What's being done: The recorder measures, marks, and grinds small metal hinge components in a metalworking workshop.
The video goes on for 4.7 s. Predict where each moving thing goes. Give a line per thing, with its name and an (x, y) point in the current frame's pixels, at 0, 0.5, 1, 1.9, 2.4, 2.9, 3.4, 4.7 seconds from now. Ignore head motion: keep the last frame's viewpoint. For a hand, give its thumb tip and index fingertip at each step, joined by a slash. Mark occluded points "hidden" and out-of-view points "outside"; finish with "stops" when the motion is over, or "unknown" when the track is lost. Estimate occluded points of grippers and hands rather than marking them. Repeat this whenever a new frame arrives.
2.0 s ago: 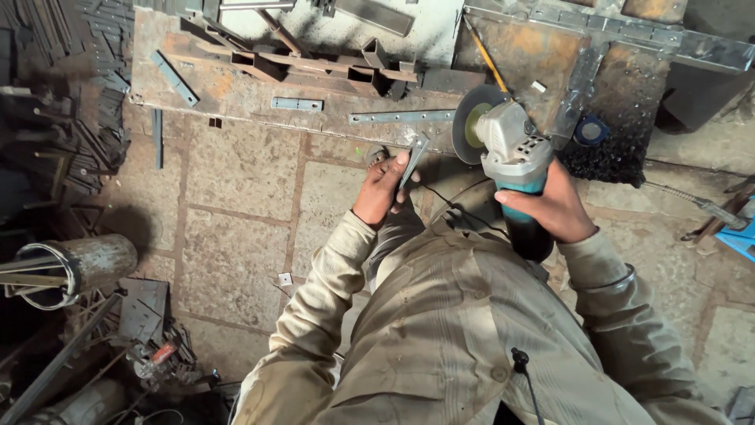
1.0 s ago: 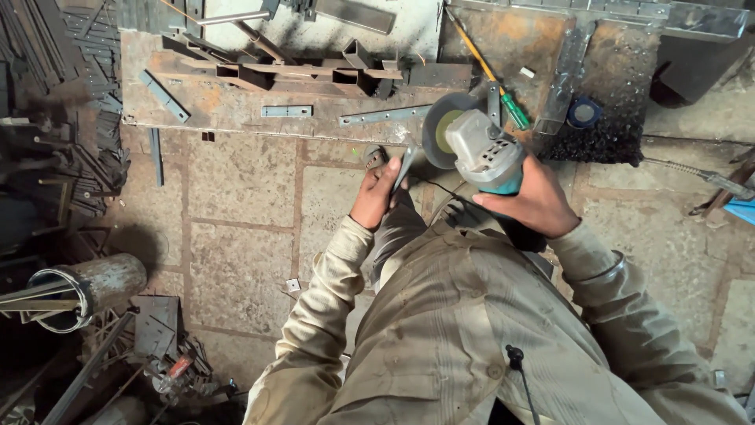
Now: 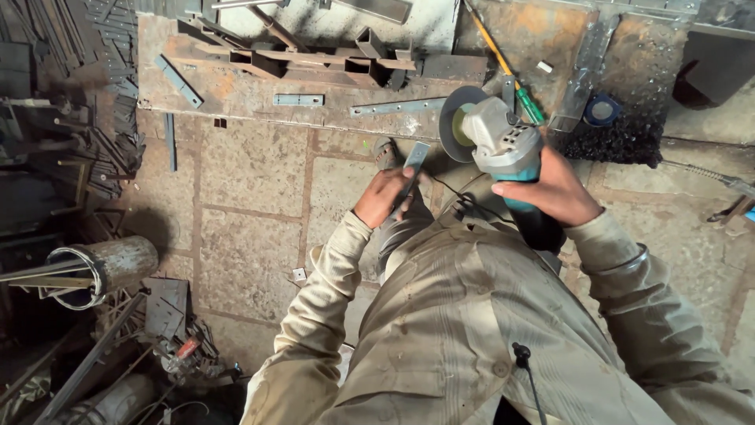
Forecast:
teal angle grinder: (508, 153) (498, 157) (501, 158) (480, 173) (502, 168) (487, 164) (481, 175) (493, 149)
flat metal hinge strip with holes: (410, 168) (413, 167) (385, 146) (376, 138) (372, 134) (378, 144) (365, 135) (384, 146)
left hand: (409, 168)/(424, 185) (416, 172)/(414, 161) (374, 144)/(381, 152) (364, 140)/(374, 140) (369, 145)/(364, 125) (375, 144)/(374, 144) (356, 138)/(362, 136) (382, 147)/(389, 143)
right hand: (496, 191)/(496, 142) (495, 195)/(489, 146) (493, 194)/(491, 146) (478, 213)/(488, 165) (490, 206)/(498, 159) (480, 203)/(490, 157) (475, 213)/(487, 162) (488, 185)/(496, 139)

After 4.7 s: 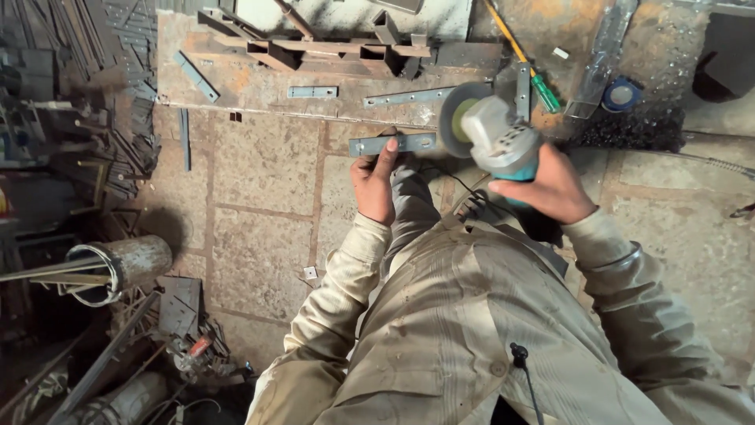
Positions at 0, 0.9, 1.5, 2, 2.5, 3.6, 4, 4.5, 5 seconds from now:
teal angle grinder: (505, 149) (488, 163) (582, 136) (589, 140) (486, 126) (178, 135) (190, 121) (174, 117) (174, 117)
flat metal hinge strip with holes: (393, 144) (386, 146) (482, 179) (455, 185) (429, 191) hidden hidden (165, 136) (428, 146)
left hand: (391, 145)/(398, 140) (391, 147)/(398, 141) (497, 203)/(482, 165) (515, 224)/(525, 183) (457, 229)/(441, 171) (212, 145)/(199, 161) (219, 140)/(194, 150) (167, 125)/(192, 124) (426, 117)/(423, 136)
right hand: (499, 186)/(508, 139) (478, 201)/(503, 153) (570, 149)/(561, 124) (610, 133)/(577, 122) (500, 124)/(468, 110) (378, 158)/(382, 158) (395, 157)/(395, 155) (394, 162)/(393, 157) (454, 164)/(450, 156)

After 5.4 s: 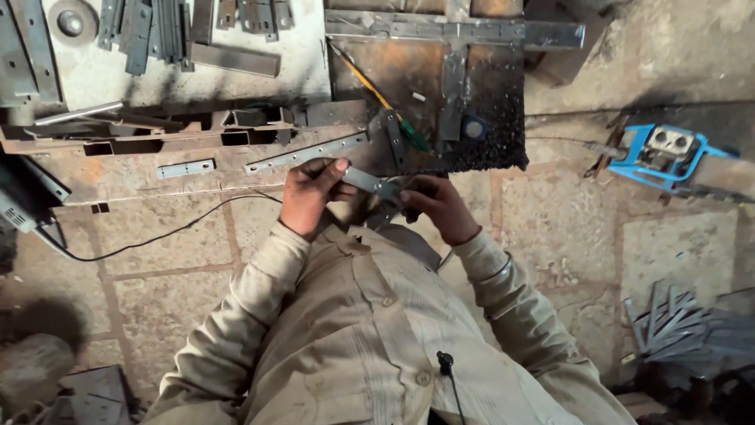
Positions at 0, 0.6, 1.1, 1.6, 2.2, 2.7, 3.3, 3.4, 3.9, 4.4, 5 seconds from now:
flat metal hinge strip with holes: (375, 187) (350, 166) (251, 209) (310, 211) (344, 212) (317, 233) (400, 228) (395, 229) (390, 231) (390, 235) (339, 240)
blue and white tape measure: (473, 129) (487, 128) (478, 139) (468, 151) (395, 204) (500, 134) (429, 172) (421, 180) (411, 180) (411, 183) (395, 172)
left hand: (338, 162)/(345, 166) (345, 162)/(347, 174) (245, 205)/(260, 197) (317, 205)/(327, 192) (361, 217)/(366, 209) (283, 212)/(336, 189) (355, 195)/(422, 208) (350, 197)/(418, 199) (356, 202)/(410, 206) (372, 216)/(408, 201) (310, 212)/(347, 205)
right hand: (402, 195)/(402, 201) (469, 150)/(478, 140) (473, 131)/(476, 105) (478, 140)/(464, 129) (384, 209)/(374, 176) (498, 142)/(501, 141) (427, 175)/(437, 169) (421, 182)/(431, 175) (413, 183)/(420, 177) (414, 188)/(425, 183) (448, 164)/(460, 155)

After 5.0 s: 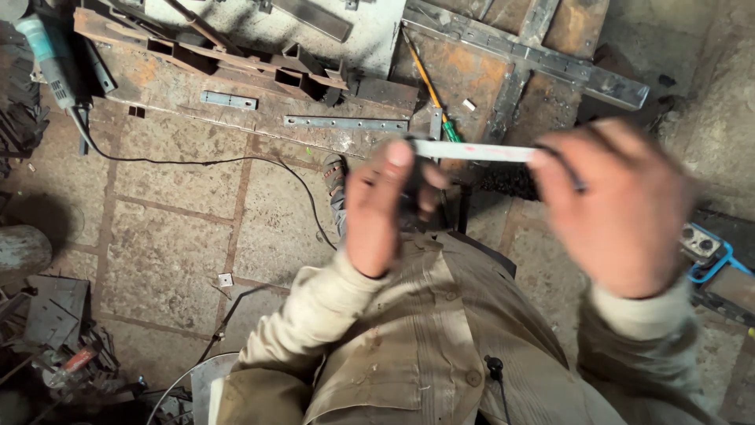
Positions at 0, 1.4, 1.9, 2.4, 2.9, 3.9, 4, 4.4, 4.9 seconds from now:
flat metal hinge strip with holes: (410, 189) (414, 165) (412, 168) (409, 169) (410, 168) (177, 184) (251, 189) (426, 179) (430, 183)
blue and white tape measure: (474, 152) (394, 172) (392, 174) (390, 176) (389, 176) (370, 174) (370, 169) (336, 180) (337, 184)
left hand: (398, 150)/(428, 160) (407, 178)/(436, 200) (406, 181)/(432, 193) (404, 180)/(429, 202) (406, 182)/(430, 202) (152, 152)/(172, 164) (231, 157)/(251, 168) (414, 195)/(434, 210) (425, 198)/(443, 214)
right hand: (540, 152)/(554, 147) (570, 182)/(582, 182) (566, 183)/(577, 182) (565, 185)/(576, 184) (565, 184)/(575, 183) (620, 204)/(622, 199) (600, 198)/(606, 191) (547, 190)/(557, 177) (537, 196)/(546, 186)

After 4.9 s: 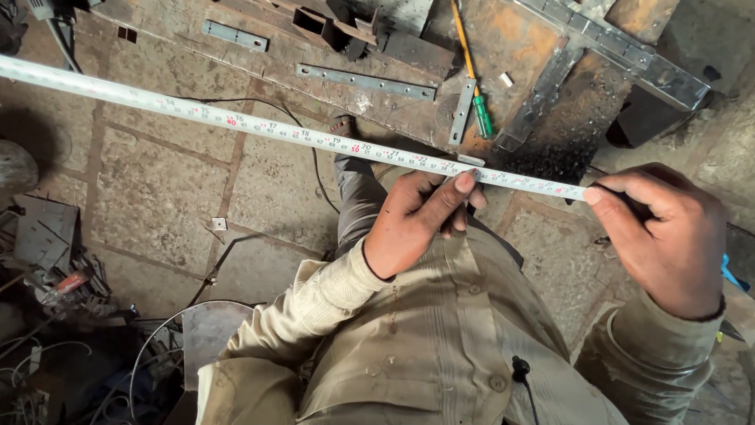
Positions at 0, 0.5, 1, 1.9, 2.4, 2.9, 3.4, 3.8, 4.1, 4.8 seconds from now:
right hand: (589, 191)/(602, 181) (594, 194)/(606, 183) (592, 195)/(604, 184) (593, 197)/(605, 188) (593, 200)/(606, 191) (592, 204)/(606, 192) (591, 205)/(604, 195) (593, 204)/(607, 194) (593, 203)/(605, 194) (590, 204)/(599, 196)

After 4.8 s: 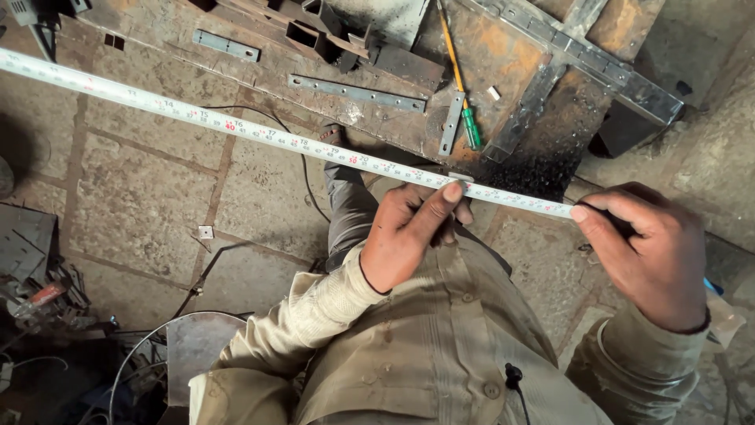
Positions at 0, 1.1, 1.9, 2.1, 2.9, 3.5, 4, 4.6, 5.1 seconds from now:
flat metal hinge strip with holes: (461, 177) (472, 182) (474, 188) (475, 186) (475, 185) (478, 184) (401, 178) (383, 167) (429, 172)
blue and white tape measure: (352, 159) (338, 147) (327, 156) (328, 149) (326, 150) (345, 140) (437, 200) (425, 188) (468, 200)
small white chalk piece: (493, 93) (493, 93) (493, 93) (493, 93) (493, 93) (493, 93) (493, 93) (457, 68) (289, 142)
left hand: (452, 191)/(467, 208) (461, 192)/(472, 225) (468, 202)/(478, 212) (469, 202)/(477, 212) (468, 201)/(477, 210) (472, 199)/(480, 217) (398, 188)/(406, 214) (380, 178)/(398, 197) (423, 186)/(433, 199)
right hand: (579, 211)/(587, 203) (532, 206)/(537, 200) (489, 198)/(509, 202) (489, 198)/(509, 203) (487, 195)/(509, 200) (496, 182)/(507, 173) (518, 103)/(523, 99) (481, 74)/(491, 68) (486, 161)/(485, 139)

